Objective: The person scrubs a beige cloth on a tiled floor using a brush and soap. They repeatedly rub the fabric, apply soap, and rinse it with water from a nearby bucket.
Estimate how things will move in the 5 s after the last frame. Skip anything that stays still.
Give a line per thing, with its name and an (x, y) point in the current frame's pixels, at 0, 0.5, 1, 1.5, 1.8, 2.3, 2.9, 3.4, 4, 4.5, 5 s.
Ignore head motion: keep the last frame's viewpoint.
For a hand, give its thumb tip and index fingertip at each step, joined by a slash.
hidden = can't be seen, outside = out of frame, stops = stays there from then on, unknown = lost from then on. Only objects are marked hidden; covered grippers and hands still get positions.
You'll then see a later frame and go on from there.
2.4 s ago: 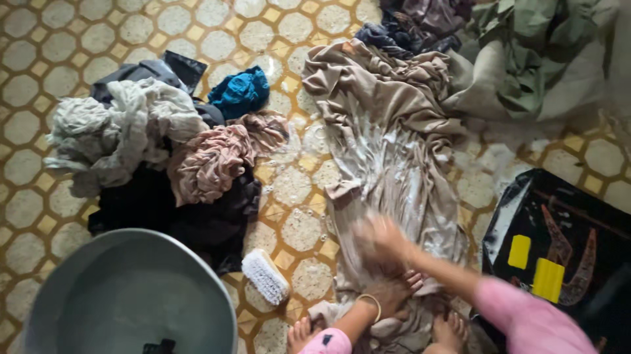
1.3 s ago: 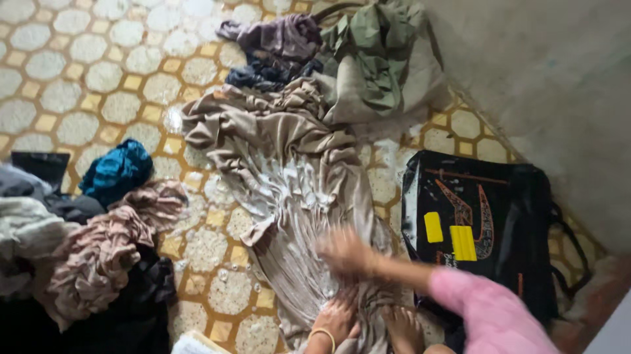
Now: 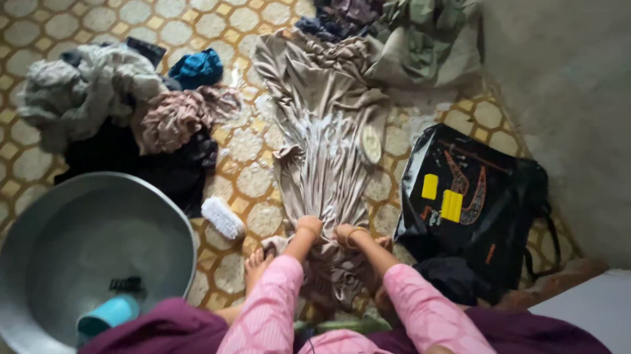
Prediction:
beige cloth: (323, 162) (319, 158) (316, 152) (317, 162) (306, 168) (311, 168) (311, 168) (308, 174) (309, 155) (312, 148) (307, 151)
oval cream scrub brush: (371, 144) (371, 144) (371, 144) (371, 144) (371, 144) (348, 187) (324, 191) (339, 184) (350, 145) (341, 137) (322, 154)
left hand: (318, 228)/(316, 227) (320, 226)/(305, 204) (313, 210)/(315, 204) (316, 200)/(310, 201) (318, 231)/(303, 230) (165, 169)/(169, 164) (297, 183)/(302, 189) (323, 227)/(325, 224) (341, 264)/(336, 259) (333, 259)/(348, 237) (335, 255)/(348, 231)
right hand: (329, 233)/(335, 233) (322, 227)/(331, 208) (324, 206)/(324, 198) (321, 201)/(327, 203) (325, 238)/(332, 237) (336, 202)/(343, 170) (320, 204)/(315, 180) (329, 189)/(341, 167) (340, 162)/(335, 150) (332, 160)/(331, 147) (316, 169)/(311, 161)

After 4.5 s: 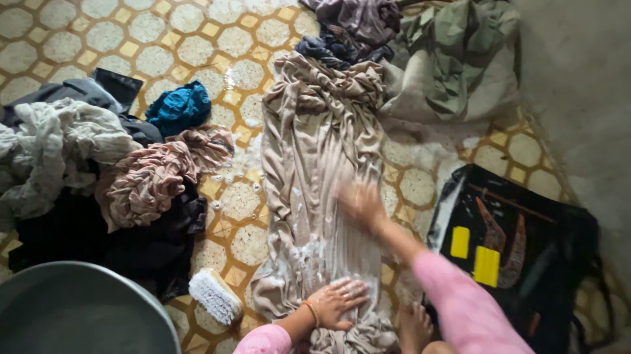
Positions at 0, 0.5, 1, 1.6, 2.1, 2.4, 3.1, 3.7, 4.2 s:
beige cloth: (320, 202) (315, 204) (318, 195) (321, 189) (326, 202) (322, 222) (333, 206) (334, 214) (328, 239)
oval cream scrub brush: (357, 193) (336, 213) (317, 229) (297, 193) (383, 221) (407, 232) (397, 231) (396, 232) (359, 223)
left hand: (350, 328)/(365, 298) (351, 321)/(364, 290) (354, 322)/(363, 291) (355, 319)/(364, 288) (357, 299)/(357, 267) (293, 257)/(286, 239) (365, 268)/(367, 244) (366, 252)/(356, 252) (351, 290)/(351, 272)
right hand: (343, 207)/(342, 193) (325, 218)/(319, 208) (308, 239)/(301, 225) (289, 206)/(281, 194) (369, 222)/(384, 205) (392, 227)/(410, 212) (382, 230)/(400, 213) (382, 230)/(396, 212) (345, 235)/(348, 214)

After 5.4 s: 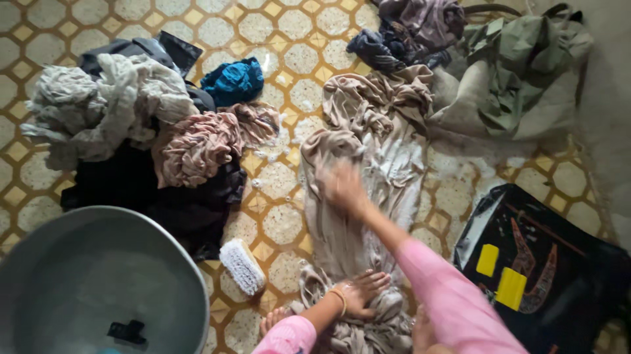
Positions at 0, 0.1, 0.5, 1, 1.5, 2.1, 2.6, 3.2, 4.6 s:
beige cloth: (367, 211) (365, 200) (361, 204) (365, 201) (370, 190) (362, 198) (360, 196) (369, 198) (365, 169)
oval cream scrub brush: (339, 181) (331, 257) (323, 151) (326, 139) (316, 144) (370, 149) (420, 167) (407, 145) (390, 178)
left hand: (374, 314)/(387, 282) (376, 313)/(387, 282) (380, 313)/(387, 282) (380, 311)/(389, 282) (379, 307)/(387, 282) (380, 312)/(389, 284) (379, 317)/(389, 288) (381, 321)/(390, 293) (360, 246)/(355, 239)
right hand: (330, 193)/(321, 176) (324, 246)/(311, 232) (315, 167)/(310, 156) (319, 153)/(311, 144) (308, 162)/(301, 148) (353, 155)/(348, 141) (390, 182)/(393, 171) (375, 160)/(376, 141) (351, 233)/(364, 225)

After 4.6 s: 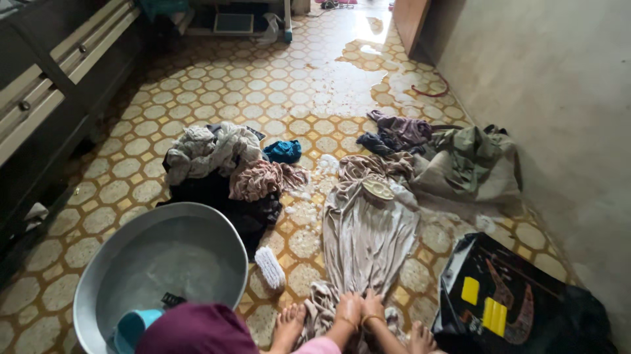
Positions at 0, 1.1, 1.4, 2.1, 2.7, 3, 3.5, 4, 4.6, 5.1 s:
beige cloth: (367, 236) (360, 262) (360, 277) (360, 267) (363, 299) (362, 297) (365, 292) (362, 284) (365, 282) (370, 275)
oval cream scrub brush: (378, 189) (378, 189) (378, 189) (378, 189) (378, 189) (380, 247) (384, 241) (430, 252) (430, 247) (429, 252)
left hand: (363, 302)/(359, 297) (356, 314)/(357, 287) (350, 330)/(353, 293) (355, 289)/(349, 282) (365, 328)/(358, 317) outside/(365, 348) (356, 269)/(354, 259) (300, 246)/(301, 245) (358, 181)/(356, 187) (363, 232)/(357, 221)
right hand: (356, 291)/(367, 289) (357, 297)/(374, 279) (346, 322)/(366, 296) (357, 269)/(362, 276) (361, 322)/(366, 324) (367, 277)/(369, 270) (372, 271)/(376, 243) (414, 271)/(434, 264) stops

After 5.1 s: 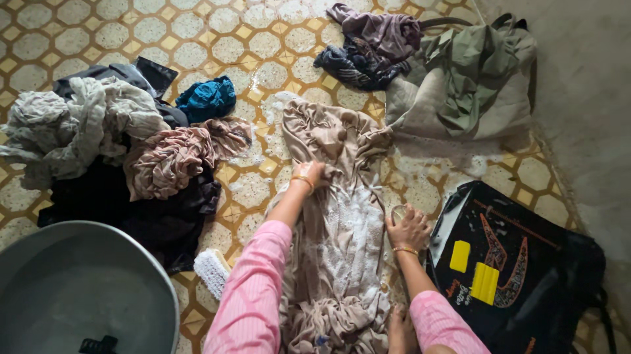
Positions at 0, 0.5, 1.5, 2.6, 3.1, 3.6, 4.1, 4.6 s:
beige cloth: (337, 226) (333, 223) (327, 244) (324, 258) (328, 287) (330, 295) (337, 236) (331, 237)
left hand: (325, 177)/(318, 163) (305, 150)/(291, 130) (314, 177)/(304, 167) (328, 219)/(321, 213) (323, 228)/(312, 211) (308, 211)/(303, 189) (324, 242)/(327, 229) (301, 222)/(301, 223)
right hand: (386, 217)/(410, 205) (386, 217)/(409, 203) (387, 218)/(409, 204) (343, 231)/(343, 212) (344, 239)/(354, 218) (364, 207)/(365, 211) (352, 245)/(361, 221) (366, 229)/(372, 220)

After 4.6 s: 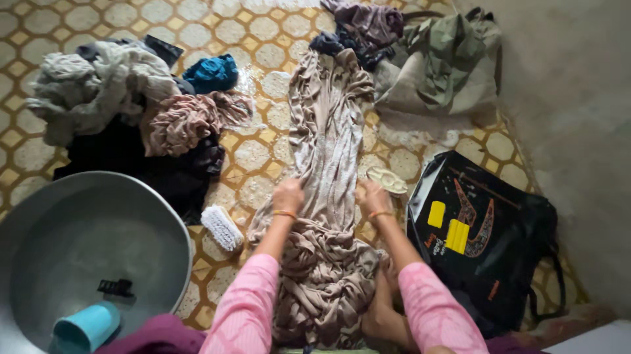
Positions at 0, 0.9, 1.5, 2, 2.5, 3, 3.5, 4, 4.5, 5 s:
beige cloth: (323, 202) (304, 178) (303, 187) (305, 179) (306, 180) (304, 180) (302, 171) (306, 181) (321, 185) (327, 179)
oval cream scrub brush: (386, 180) (376, 179) (325, 205) (347, 149) (353, 149) (338, 139) (326, 128) (319, 142) (341, 177) (322, 219)
left hand: (297, 187)/(296, 189) (341, 230)/(339, 209) (334, 252)/(325, 248) (330, 278)/(344, 255) (334, 279)/(348, 253) (337, 281)/(349, 255) (342, 278)/(352, 251) (342, 283)/(352, 255) (315, 230)/(316, 229) (331, 259)/(336, 249)
right hand: (354, 193)/(359, 187) (361, 185)/(378, 166) (310, 222)/(308, 198) (336, 164)/(334, 152) (339, 157)/(341, 147) (319, 154)/(321, 140) (308, 142)/(308, 128) (306, 150)/(307, 135) (326, 181)/(333, 165) (309, 228)/(298, 216)

